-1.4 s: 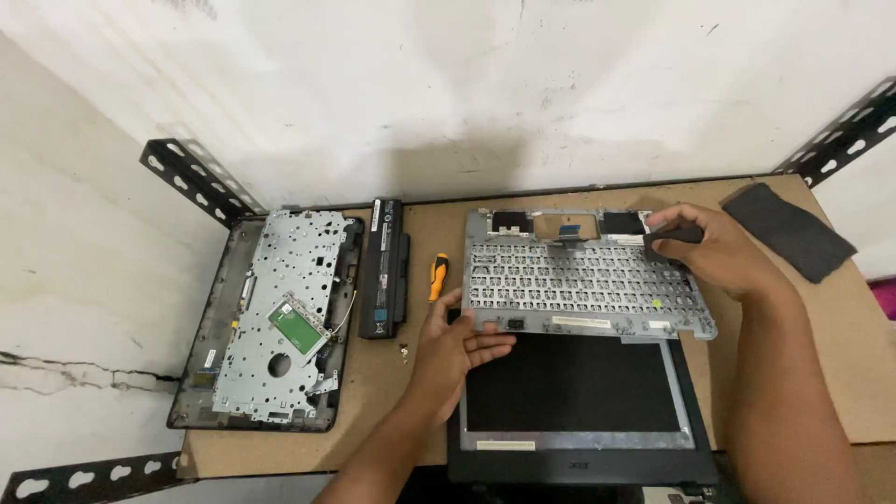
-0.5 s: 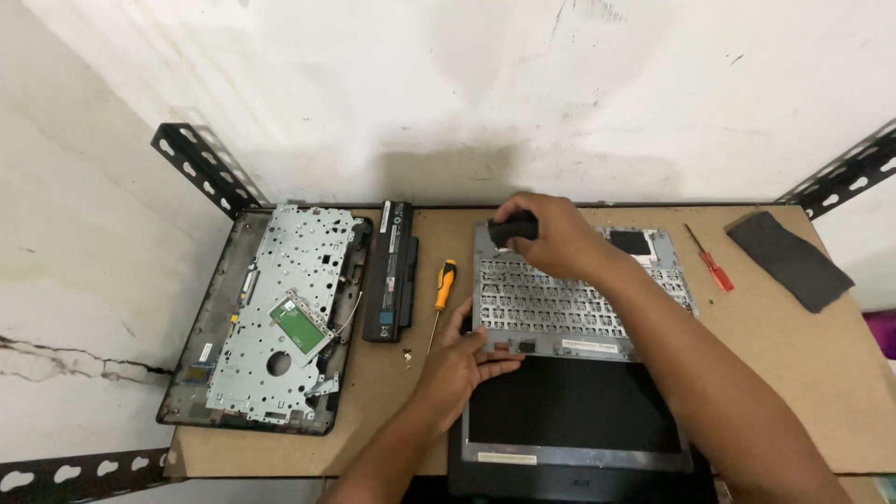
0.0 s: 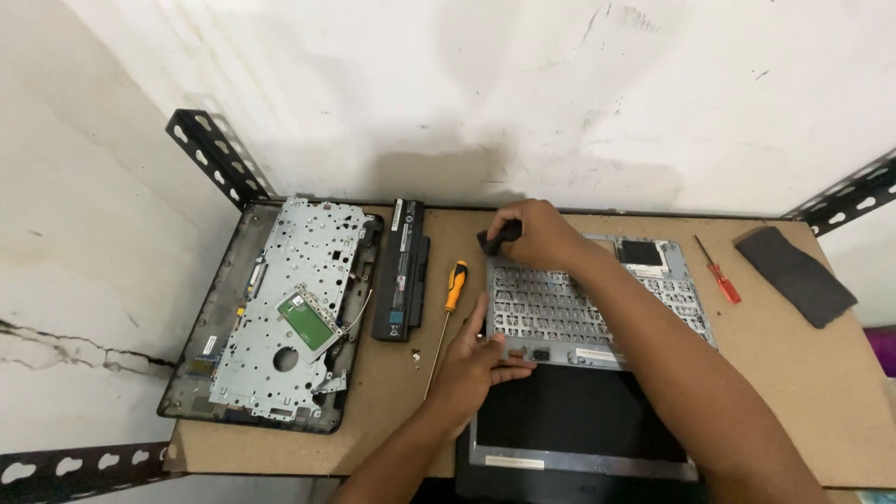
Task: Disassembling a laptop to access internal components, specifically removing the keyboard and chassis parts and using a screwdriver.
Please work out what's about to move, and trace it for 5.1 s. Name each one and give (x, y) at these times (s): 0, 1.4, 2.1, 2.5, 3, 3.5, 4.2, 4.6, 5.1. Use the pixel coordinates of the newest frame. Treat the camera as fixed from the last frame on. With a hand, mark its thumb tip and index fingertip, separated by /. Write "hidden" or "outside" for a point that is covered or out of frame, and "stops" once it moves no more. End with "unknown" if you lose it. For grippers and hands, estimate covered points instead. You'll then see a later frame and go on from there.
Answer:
folded black foam sponge: (500, 235) (508, 236) (547, 219) (545, 244) (544, 253) (546, 319) (573, 342) (568, 329) (542, 337)
left hand: (504, 333)/(483, 294) (514, 349)/(481, 293) (512, 351)/(481, 294) (514, 351)/(483, 295) (505, 355)/(480, 296) (507, 359)/(481, 297) (503, 360)/(499, 303) stops
right hand: (511, 247)/(490, 244) (508, 250)/(496, 240) (534, 226)/(534, 219) (550, 260)/(533, 252) (547, 264)/(534, 255) (547, 330)/(522, 316) (575, 349)/(549, 340) (569, 337)/(548, 324) (539, 342)/(516, 332)

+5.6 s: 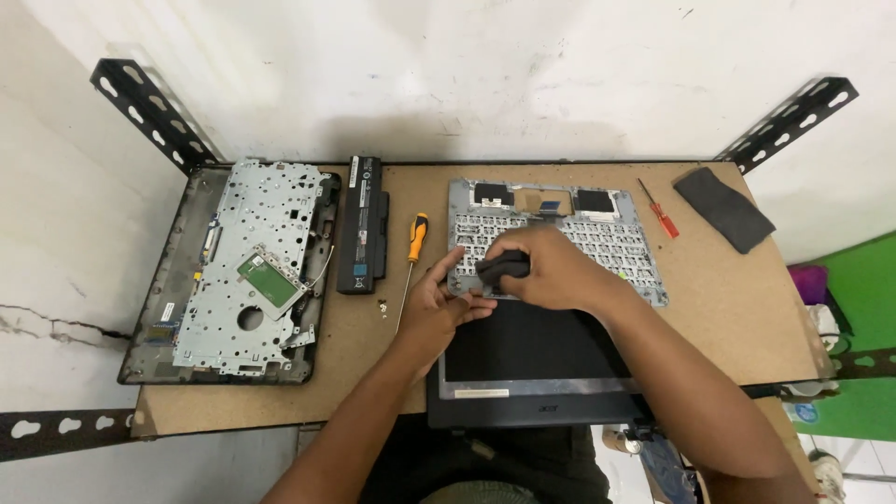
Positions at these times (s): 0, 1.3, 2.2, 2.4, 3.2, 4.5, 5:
folded black foam sponge: (503, 267) (612, 269) (670, 266) (666, 275) (651, 282) (605, 278) (592, 290)
left hand: (469, 299)/(459, 249) (471, 299)/(459, 248) (488, 306)/(474, 262) (485, 303)/(472, 267) (496, 307)/(486, 291) (496, 308)/(492, 292) (492, 307)/(493, 292)
right hand: (501, 279)/(486, 268) (599, 282)/(588, 264) (661, 272)/(650, 253) (652, 282)/(640, 251) (651, 292)/(634, 271) (601, 281)/(582, 269) (590, 297)/(578, 283)

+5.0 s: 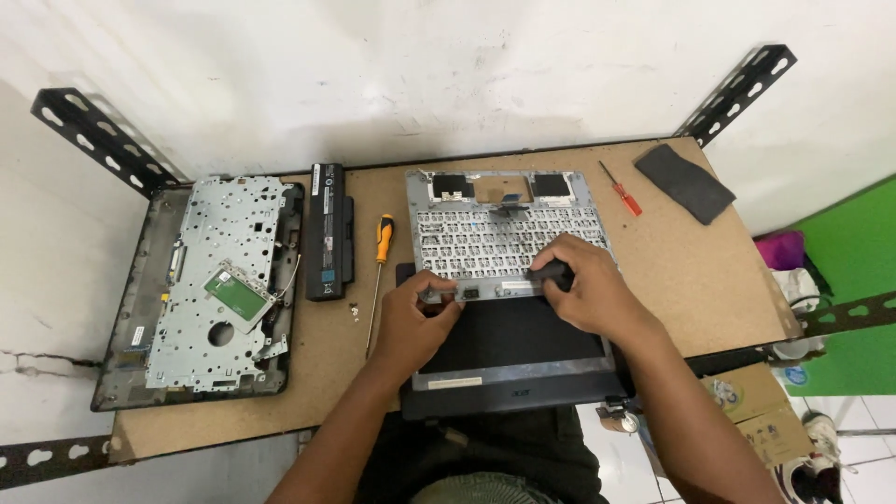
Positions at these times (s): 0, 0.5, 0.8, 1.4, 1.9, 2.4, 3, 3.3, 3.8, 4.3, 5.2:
folded black foam sponge: (550, 274) (547, 290) (542, 292) (531, 290) (521, 283) (531, 273) (547, 257) (538, 261) (480, 278) (455, 289) (448, 289)
left hand: (455, 301)/(455, 285) (456, 302)/(454, 287) (458, 301)/(456, 285) (455, 301)/(456, 287) (457, 303)/(456, 286) (457, 301)/(457, 286) (455, 300)/(457, 285) (457, 306)/(456, 289) (455, 301)/(429, 249) (422, 282)/(420, 239) (422, 286)/(415, 239)
right hand: (549, 281)/(535, 269) (539, 295)/(532, 297) (539, 296)/(527, 294) (526, 297)/(511, 296) (520, 296)/(497, 283) (528, 283)/(510, 272) (546, 270)/(526, 253) (528, 273)/(515, 247) (478, 282)/(454, 272) (461, 292)/(441, 280) (447, 302)/(438, 286)

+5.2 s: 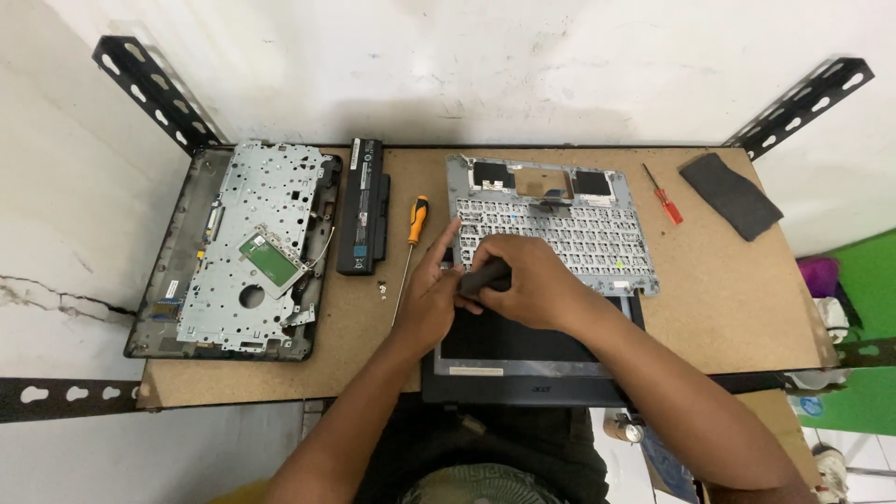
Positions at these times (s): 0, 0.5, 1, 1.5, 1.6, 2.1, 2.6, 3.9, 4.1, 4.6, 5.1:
folded black foam sponge: (484, 276) (490, 261) (506, 256) (494, 258) (499, 254) (505, 260) (530, 247) (566, 268) (586, 266) stops
left hand: (456, 270)/(452, 223) (456, 271)/(454, 221) (456, 270)/(452, 222) (458, 269)/(454, 222) (455, 270)/(452, 224) (460, 272)/(458, 226) (458, 267)/(460, 226) (465, 270)/(465, 234) (465, 268)/(466, 235) (464, 268)/(473, 246) (464, 267)/(480, 263)
right hand: (482, 289)/(474, 272) (481, 275)/(482, 263) (499, 269)/(490, 256) (492, 272)/(483, 258) (497, 267)/(485, 254) (504, 279)/(496, 265) (523, 263)/(511, 245) (565, 284)/(552, 267) (585, 282)/(574, 267) (581, 282)/(578, 270) (581, 279)/(573, 264)

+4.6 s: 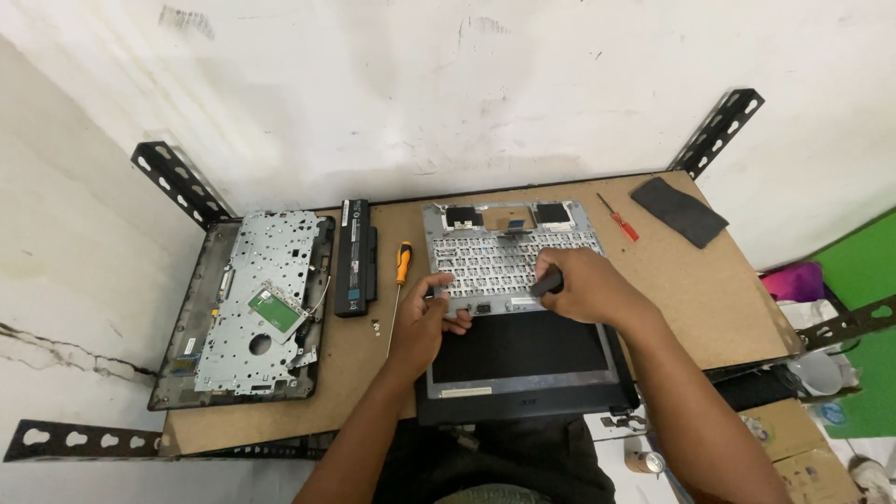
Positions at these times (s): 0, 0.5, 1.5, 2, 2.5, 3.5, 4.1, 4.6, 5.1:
folded black foam sponge: (547, 283) (546, 282) (546, 293) (604, 272) (591, 281) (598, 283) (640, 271) (625, 257) (620, 267)
left hand: (444, 297)/(452, 278) (445, 296)/(459, 292) (445, 297)/(462, 295) stops
right hand: (546, 296)/(543, 286) (545, 294)/(537, 281) (545, 308)/(534, 295) (599, 288)/(589, 268) (581, 297)/(579, 280) (588, 297)/(587, 281) (624, 281)/(627, 268) (615, 271)/(616, 254) (605, 281)/(609, 264)

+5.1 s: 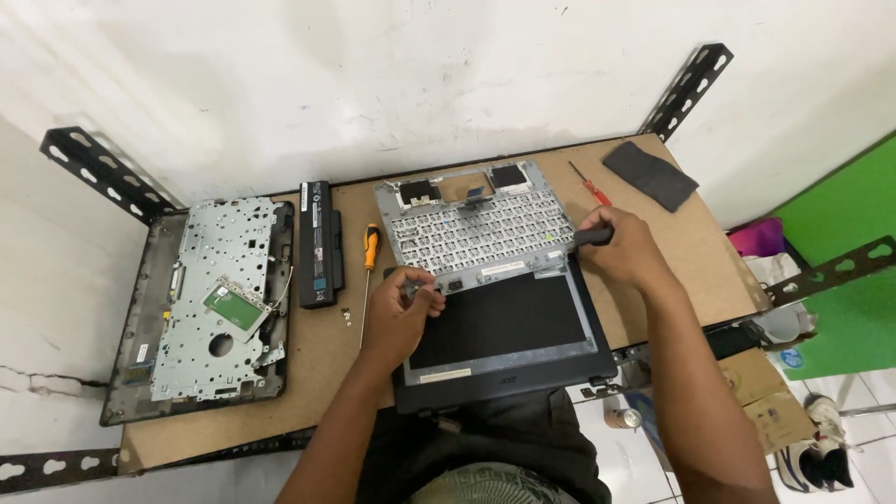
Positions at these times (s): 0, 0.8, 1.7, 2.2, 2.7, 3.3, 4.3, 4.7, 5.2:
folded black foam sponge: (592, 235) (589, 235) (596, 238) (587, 235) (550, 247) (526, 246) (436, 269) (365, 236) (394, 242)
left hand: (427, 288)/(434, 283) (425, 287)/(426, 273) (435, 301)/(421, 289) (447, 302)/(435, 276) (454, 296)/(447, 276) (455, 296)/(447, 278) (431, 275)/(431, 261) (364, 249)/(360, 246) (376, 257)/(386, 248)
right hand: (578, 251)/(582, 233) (570, 245)/(573, 233) (582, 246)/(579, 234) (577, 246)/(570, 226) (546, 259)/(532, 238) (522, 258)/(508, 236) (459, 282)/(444, 242) (505, 275)/(496, 253) (503, 284)/(498, 263)

